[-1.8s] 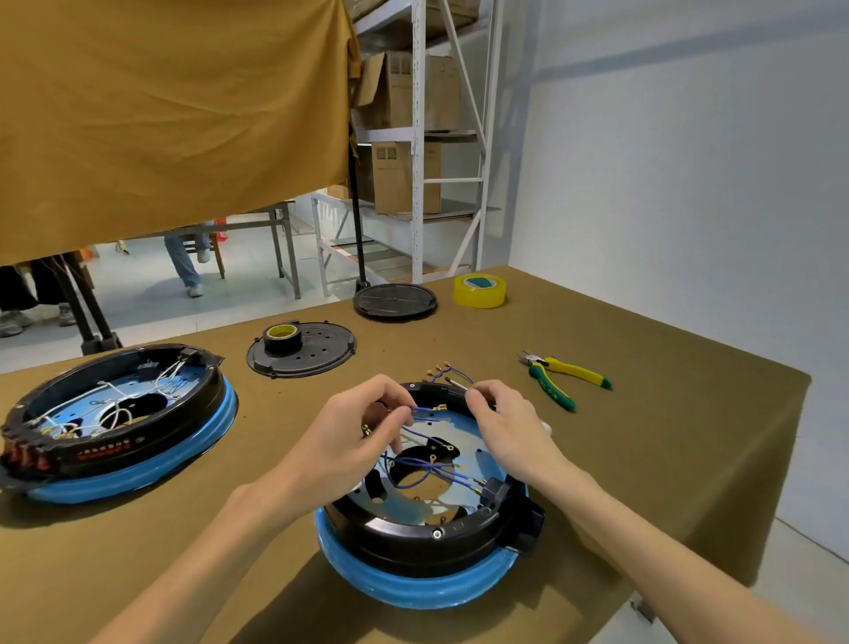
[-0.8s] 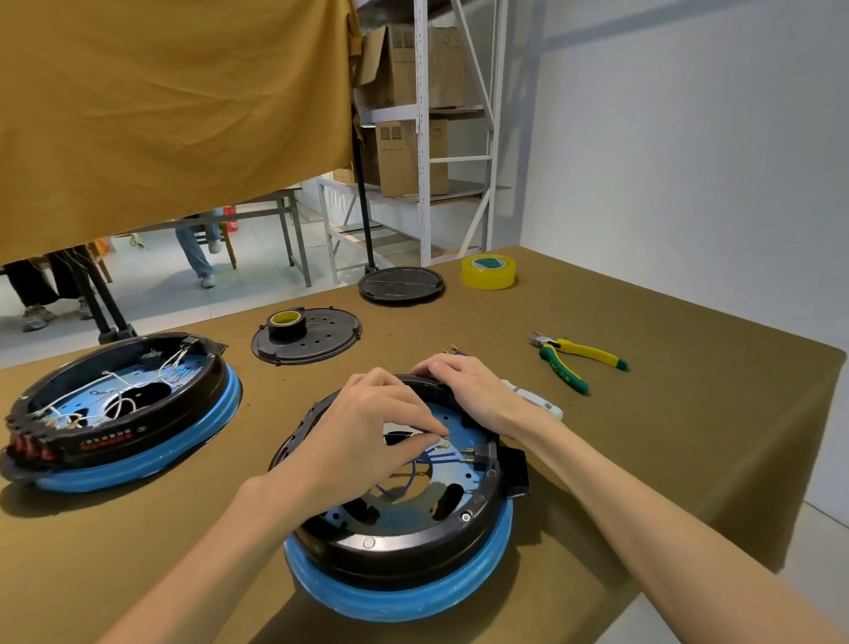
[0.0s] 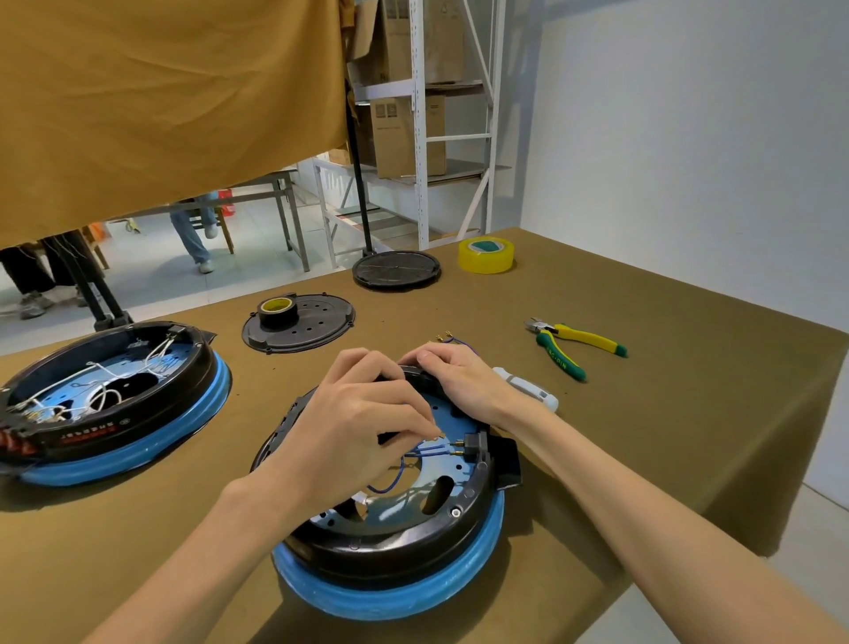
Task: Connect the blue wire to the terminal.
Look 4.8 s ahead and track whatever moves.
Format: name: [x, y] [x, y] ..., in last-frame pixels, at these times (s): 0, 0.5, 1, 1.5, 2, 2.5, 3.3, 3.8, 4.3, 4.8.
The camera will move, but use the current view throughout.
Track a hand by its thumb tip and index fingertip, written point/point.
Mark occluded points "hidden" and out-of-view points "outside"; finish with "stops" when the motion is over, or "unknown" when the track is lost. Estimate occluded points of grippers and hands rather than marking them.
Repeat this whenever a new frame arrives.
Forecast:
blue jumper wire with several brass terminals: [448, 339] [448, 339] [448, 339] [448, 339] [448, 339] [448, 339] [448, 339] [435, 344] [420, 305] [373, 353]
blue lead wire with brass end connector: [422, 445] [422, 449] [419, 453] [418, 457] [419, 454] [421, 454] [403, 455] stops
left hand: [430, 436]/[438, 433] [448, 432]/[454, 435] [449, 432]/[454, 436] [450, 434]/[453, 438] [450, 434]/[456, 436] [448, 434]/[455, 438] [352, 381]/[371, 368] [331, 378]/[360, 355] [334, 378]/[361, 356] [351, 358]/[364, 361]
right hand: [423, 349]/[402, 365] [428, 349]/[409, 367] [427, 349]/[408, 369] [427, 351]/[407, 368] [427, 351]/[408, 368] [425, 352]/[405, 368] [428, 350]/[411, 367] [449, 334]/[454, 338] [441, 300]/[436, 302] [396, 347]/[394, 352]

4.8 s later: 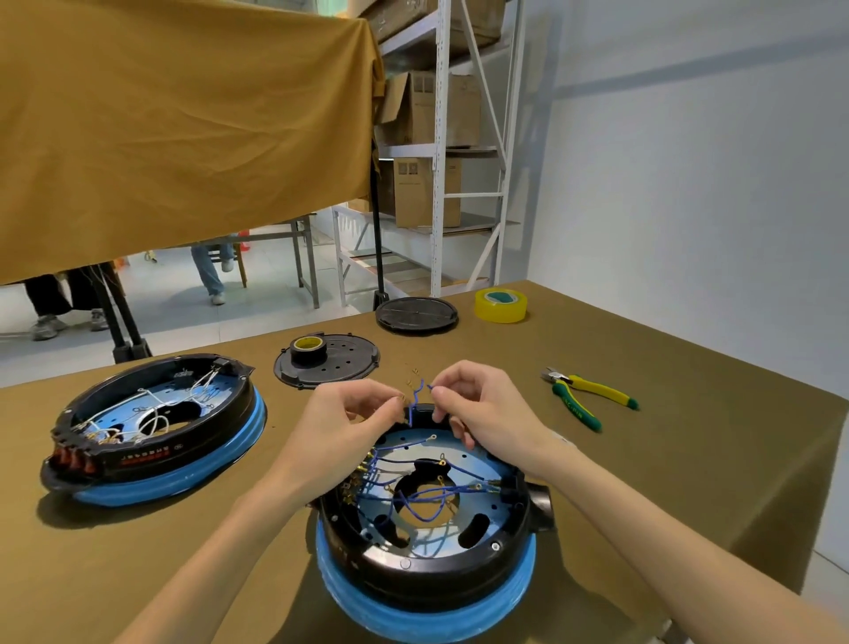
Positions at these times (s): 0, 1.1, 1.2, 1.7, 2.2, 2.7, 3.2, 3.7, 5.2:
blue jumper wire with several brass terminals: [418, 394] [403, 412] [404, 416] [401, 430] [398, 429] [401, 409] [410, 417] [384, 462] [375, 463]
left hand: [399, 398]/[411, 401] [396, 434]/[398, 391] [397, 438]/[405, 398] [401, 440]/[398, 403] [403, 439]/[403, 410] [386, 418]/[383, 386] [378, 411]/[381, 398] [351, 427]/[358, 417] [352, 426]/[356, 443]
right hand: [436, 390]/[434, 394] [414, 399]/[411, 407] [417, 405]/[412, 413] [406, 412]/[403, 420] [410, 411]/[408, 415] [417, 398]/[417, 402] [416, 404]/[414, 407] [379, 448]/[379, 454] [371, 441]/[371, 445]

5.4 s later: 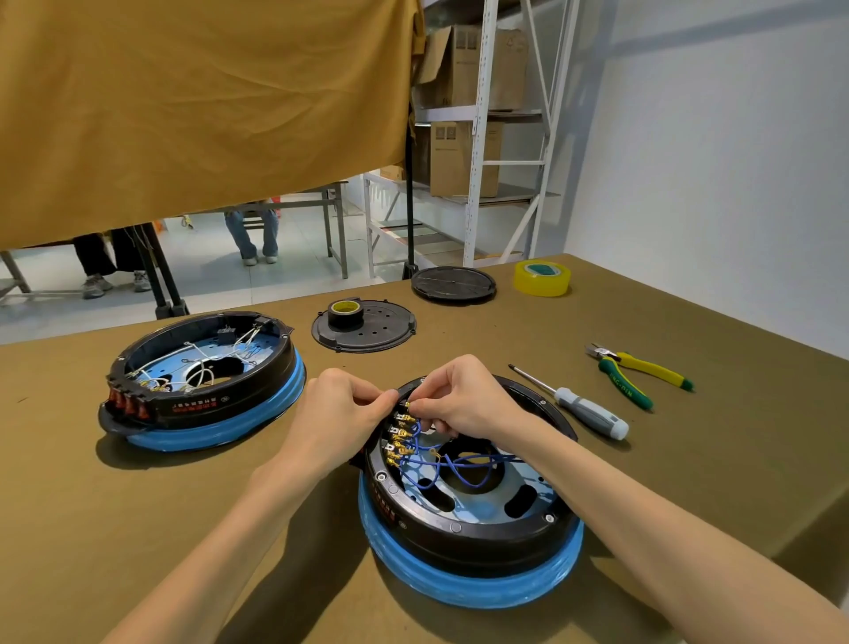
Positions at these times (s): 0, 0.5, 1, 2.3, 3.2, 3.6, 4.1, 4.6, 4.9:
round black and blue appliance base with blue wiring: [468, 487] [469, 487] [470, 484] [479, 490] [484, 489] [485, 490] [491, 489] stops
left hand: [396, 389]/[399, 409] [394, 389]/[397, 409] [385, 392]/[399, 411] [376, 413]/[395, 400] [375, 414]/[396, 407] [375, 414]/[393, 419] [377, 418]/[392, 416] stops
right hand: [411, 404]/[412, 410] [413, 404]/[414, 410] [407, 416]/[409, 417] [404, 415]/[410, 405] [412, 431]/[416, 434] [416, 427]/[419, 432] [422, 426]/[419, 434] stops

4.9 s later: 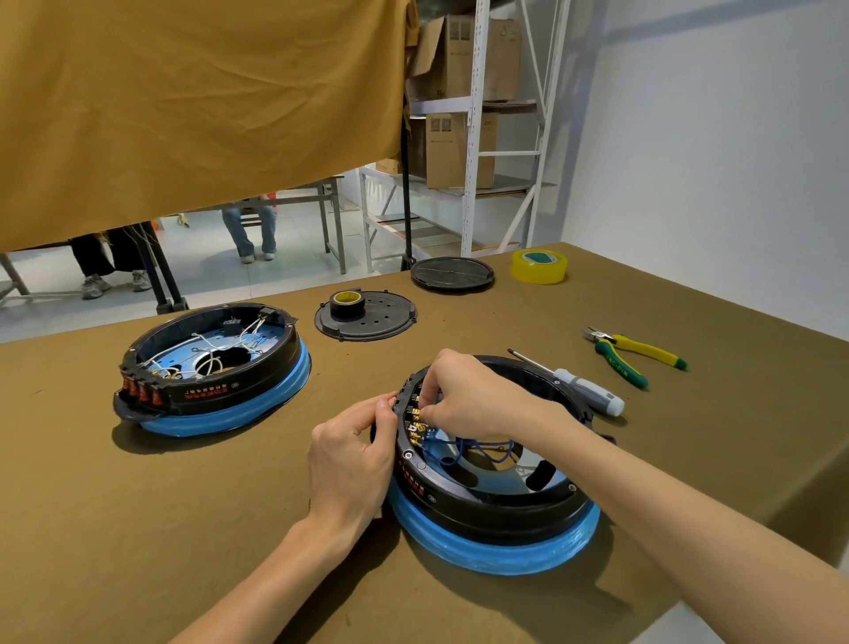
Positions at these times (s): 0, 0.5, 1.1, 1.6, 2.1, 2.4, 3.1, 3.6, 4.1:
round black and blue appliance base with blue wiring: [494, 462] [497, 462] [500, 465] [506, 468] [507, 467] [507, 466] stops
blue jumper wire with several brass terminals: [428, 417] [432, 415] [438, 415] [446, 412] stops
left hand: [383, 402]/[395, 393] [387, 401]/[402, 393] [395, 402]/[414, 392] [401, 400]/[412, 378] [400, 402]/[409, 384] [398, 408]/[404, 420] [401, 413]/[411, 425] [401, 409]/[408, 417] [412, 419]/[417, 421]
right hand: [426, 405]/[425, 413] [418, 408]/[421, 411] [428, 394]/[429, 399] [444, 388]/[448, 394] [442, 384]/[442, 380] [428, 435]/[430, 431] [424, 427]/[427, 434] [429, 428]/[429, 431] [427, 425]/[434, 436]

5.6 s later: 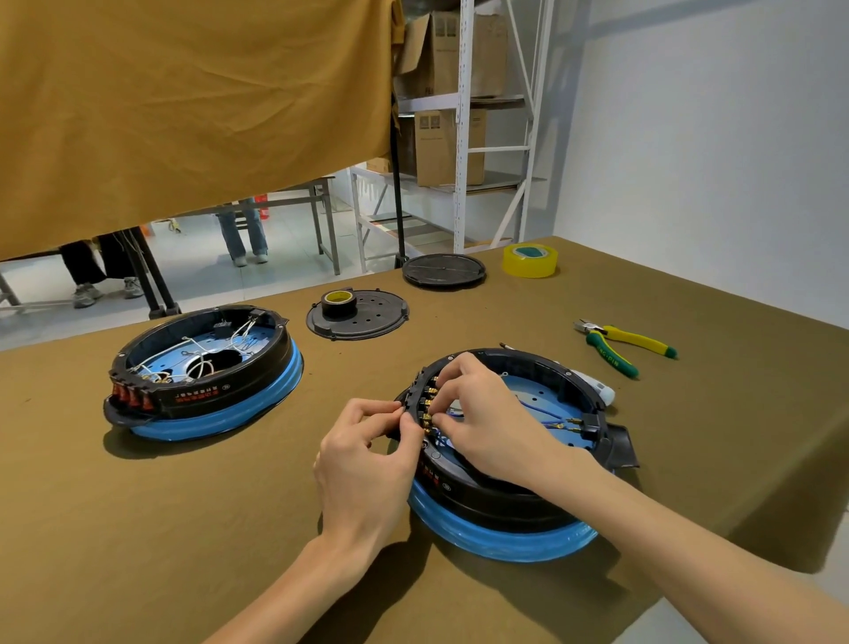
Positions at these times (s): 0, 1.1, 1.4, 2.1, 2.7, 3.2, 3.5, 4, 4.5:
blue jumper wire with several brass terminals: [440, 412] [453, 406] [470, 398] [499, 378] [515, 375] [524, 383] [529, 384] [510, 382] [510, 382]
blue lead wire with brass end connector: hidden hidden hidden [521, 425] [521, 425] [521, 425] [521, 425] [521, 425] [501, 430]
left hand: [406, 417]/[411, 411] [412, 415]/[412, 406] [462, 419]/[449, 384] [471, 388]/[486, 375] [495, 379]/[500, 380] [491, 382]/[499, 384] [497, 386]/[492, 397] [449, 396]/[469, 386] [485, 427]/[476, 408]
right hand: [430, 414]/[427, 417] [424, 418]/[426, 410] [476, 393]/[471, 379] [522, 385]/[502, 391] [496, 386]/[491, 389] [519, 399]/[511, 384] [524, 395]/[510, 395] [484, 401]/[483, 381] [502, 439]/[497, 437]

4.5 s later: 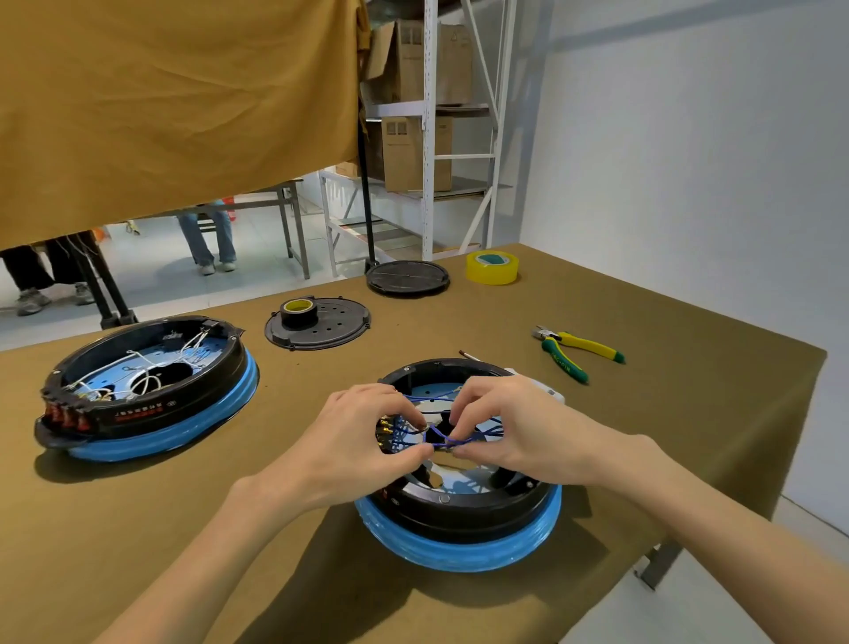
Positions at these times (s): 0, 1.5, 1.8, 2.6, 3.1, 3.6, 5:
round black and blue appliance base with blue wiring: [458, 462] [458, 462] [458, 462] [458, 462] [458, 462] [456, 455] [427, 425]
blue lead wire with brass end connector: [448, 441] [459, 436] [459, 436] [453, 427] [456, 429] [464, 427] hidden
left hand: [433, 438]/[427, 419] [442, 453]/[432, 464] [449, 458]/[443, 464] [435, 438]/[432, 430] [434, 425]/[431, 403] [405, 411]/[395, 366] [411, 447]/[396, 410]
right hand: [450, 449]/[445, 447] [484, 440]/[463, 435] [480, 440]/[459, 431] [472, 414]/[466, 412] [473, 411]/[471, 384] [501, 394]/[508, 366] [445, 450]/[441, 407]

